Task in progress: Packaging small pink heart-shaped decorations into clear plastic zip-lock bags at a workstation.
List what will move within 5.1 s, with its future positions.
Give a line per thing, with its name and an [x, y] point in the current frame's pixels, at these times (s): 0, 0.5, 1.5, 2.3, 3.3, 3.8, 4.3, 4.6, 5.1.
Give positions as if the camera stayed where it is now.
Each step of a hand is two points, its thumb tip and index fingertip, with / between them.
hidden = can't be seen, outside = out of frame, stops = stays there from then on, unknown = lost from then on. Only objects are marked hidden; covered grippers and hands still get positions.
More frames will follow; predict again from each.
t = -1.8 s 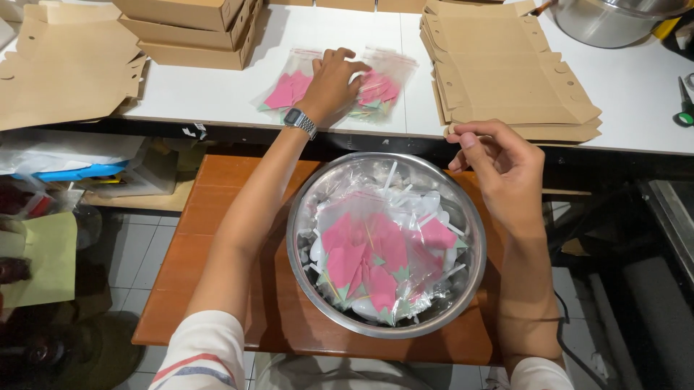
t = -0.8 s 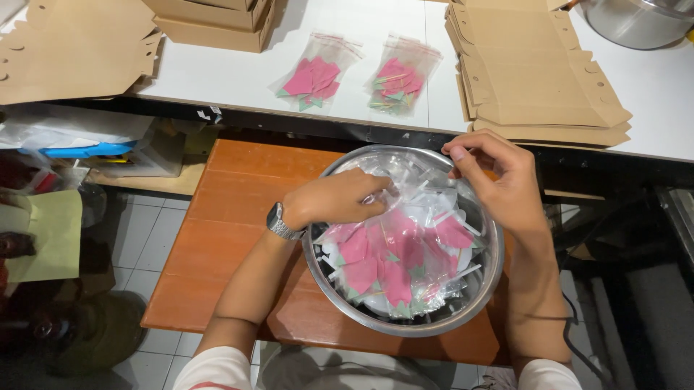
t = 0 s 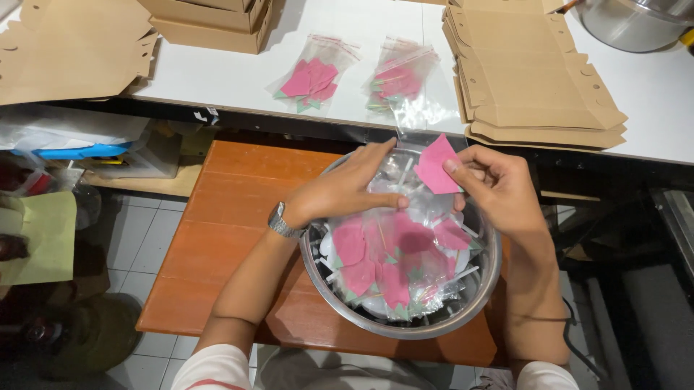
clear bag with pink decoration: [434, 157] [433, 156] [411, 150] [412, 175] [401, 72] [416, 73] [410, 76] stops
clear bag with pink decoration: hidden hidden hidden hidden hidden hidden [401, 236] [407, 229] [424, 157]
left hand: [406, 208]/[393, 143] [416, 180]/[421, 164] [417, 161]/[422, 155] [415, 174]/[418, 155] [405, 45]/[373, 57] [411, 78]/[388, 75] [379, 216]/[358, 191] [384, 211]/[359, 188] [438, 169]/[434, 163]
right hand: [449, 167]/[443, 172] [432, 191]/[436, 177] [436, 175]/[442, 161] [438, 180]/[443, 174] [457, 172]/[459, 180] [460, 173]/[461, 180] [418, 197]/[429, 193] [414, 233]/[437, 228] [445, 177]/[440, 164]

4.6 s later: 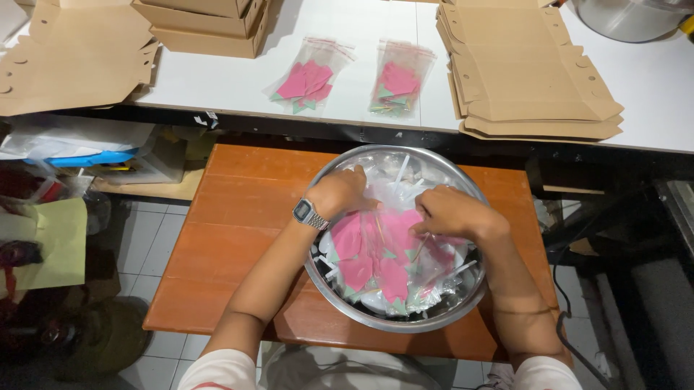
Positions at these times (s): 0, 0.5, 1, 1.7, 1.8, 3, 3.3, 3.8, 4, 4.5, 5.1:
clear bag with pink decoration: [401, 227] [409, 155] [392, 165] [393, 146] [373, 111] [395, 77] stops
clear bag with pink decoration: hidden hidden hidden hidden hidden hidden [368, 219] [373, 206] [372, 189] [395, 167] [388, 190]
left hand: [380, 210]/[355, 189] [424, 167]/[422, 161] [376, 124]/[387, 100] [386, 146]/[394, 114] [360, 122]/[373, 83] [360, 195]/[353, 185] [361, 202]/[358, 186] [375, 177]/[395, 154] [383, 146]/[392, 114] [395, 192]/[390, 177] [390, 136]/[391, 123]
right hand: [409, 231]/[432, 227] [434, 175]/[429, 162] [432, 182]/[434, 193] [431, 177]/[427, 183] [438, 172]/[431, 176] [398, 206]/[409, 208] [394, 210]/[410, 214] [405, 195]/[412, 197] [404, 198]/[398, 177] [433, 157]/[425, 150] [400, 199]/[392, 179]

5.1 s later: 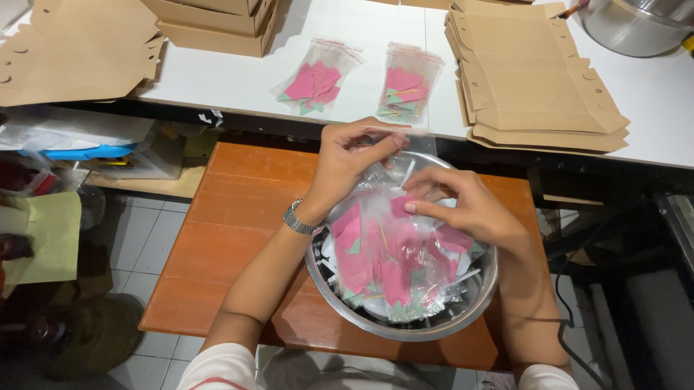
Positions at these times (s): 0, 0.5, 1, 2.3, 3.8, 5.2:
clear bag with pink decoration: [399, 195] [431, 163] [411, 164] [320, 76] stops
clear bag with pink decoration: hidden hidden hidden [400, 232] [407, 183] [411, 196]
left hand: [403, 141]/[406, 128] [432, 179]/[423, 133] [397, 125]/[414, 114] [294, 78]/[294, 53] [401, 177]/[400, 167] [428, 193]/[418, 191]
right hand: [409, 204]/[402, 184] [435, 165]/[430, 151] [420, 180]/[424, 171] [447, 160]/[437, 162] [450, 177]/[437, 165] [455, 196]/[451, 187]

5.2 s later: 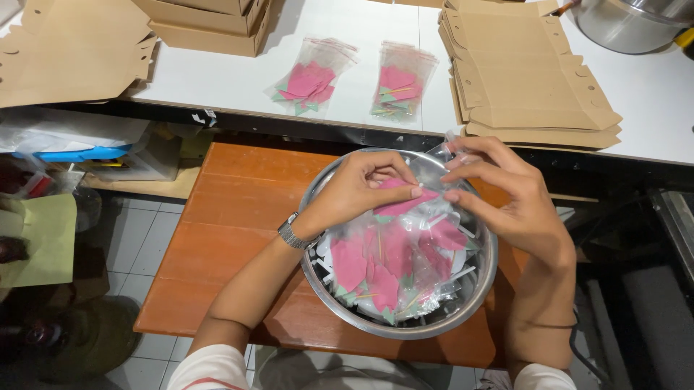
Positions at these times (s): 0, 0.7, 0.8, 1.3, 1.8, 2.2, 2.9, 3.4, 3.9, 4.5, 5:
clear bag with pink decoration: [404, 195] [426, 181] [438, 183] [431, 163] [412, 142] [313, 59] [443, 191] [461, 225] [452, 203] [436, 190] [387, 87]
left hand: [422, 192]/[412, 190] [387, 139]/[445, 188] [413, 188]/[440, 171] [420, 183]/[409, 164] [404, 168]/[402, 132] [307, 76]/[280, 18] [421, 207]/[415, 195] [427, 234]/[422, 227] [414, 215]/[406, 209] [408, 203]/[398, 200] [378, 86]/[368, 62]
right hand: [448, 195]/[444, 186] [459, 163]/[456, 156] [465, 169]/[463, 154] [446, 173]/[447, 168] [443, 161]/[430, 153] [474, 152]/[462, 146] [409, 233]/[418, 211] [415, 237]/[423, 224] [408, 231]/[419, 231] [409, 232]/[423, 232] [430, 205]/[450, 231]

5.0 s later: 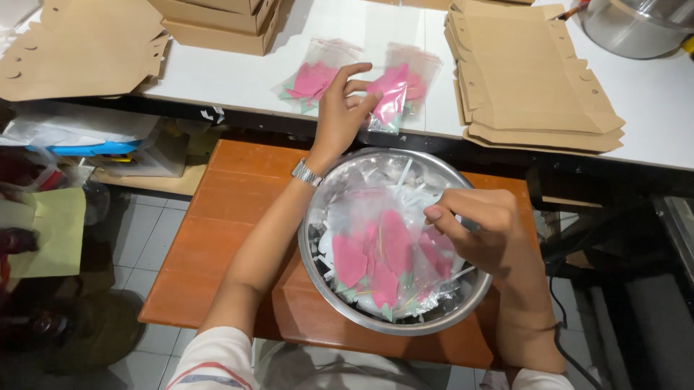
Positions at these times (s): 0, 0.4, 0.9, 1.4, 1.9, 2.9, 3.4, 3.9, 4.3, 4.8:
clear bag with pink decoration: [388, 92] [403, 84] stops
clear bag with pink decoration: [350, 251] [350, 251] [350, 251] [365, 253] [394, 200] [408, 161] [409, 143] [392, 176] [381, 179] [385, 177]
left hand: [380, 92]/[371, 68] [386, 76]/[396, 68] [375, 162]/[369, 167] [365, 184]/[353, 188] [392, 182]/[376, 212] [404, 155]/[403, 129] [414, 179]/[417, 145] [408, 146]/[416, 117] [376, 115]/[386, 110] [376, 112]/[386, 110]
right hand: [427, 207]/[447, 233] [441, 201]/[457, 221] [385, 227]/[377, 216] [392, 267]/[371, 257] [414, 194]/[395, 185] [434, 169]/[436, 173] [437, 162]/[436, 159] [419, 199]/[417, 192] [412, 201]/[403, 192] [415, 199]/[408, 197]

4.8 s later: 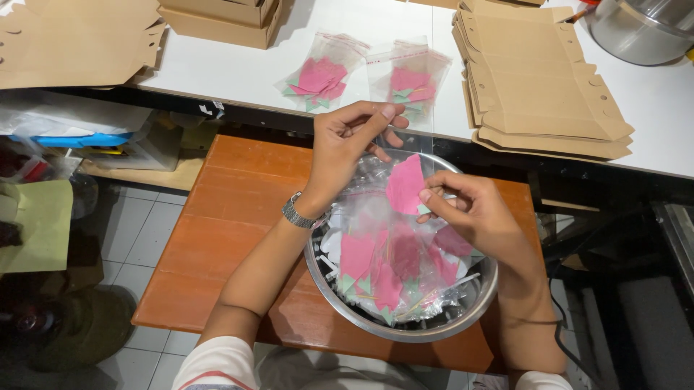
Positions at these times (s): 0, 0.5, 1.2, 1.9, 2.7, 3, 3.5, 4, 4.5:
clear bag with pink decoration: [406, 181] [390, 139] [327, 73] [331, 64] [323, 76] stops
clear bag with pink decoration: hidden hidden [361, 249] [361, 249] [360, 253] [361, 252] [367, 251] [384, 232] [399, 200]
left hand: [391, 111]/[401, 109] [387, 117]/[393, 98] [303, 64]/[304, 51] [341, 92]/[306, 36] [377, 229]/[365, 226] [367, 215]/[367, 215] [370, 228]/[382, 200] [382, 237]/[418, 187] [376, 191]/[410, 146]
right hand: [425, 201]/[418, 198] [439, 178]/[428, 177] [458, 175]/[449, 188] [456, 179]/[447, 189] [443, 183]/[436, 187] [442, 183]/[435, 187] [437, 186]/[431, 191] [451, 179]/[443, 184] [459, 174]/[451, 180]

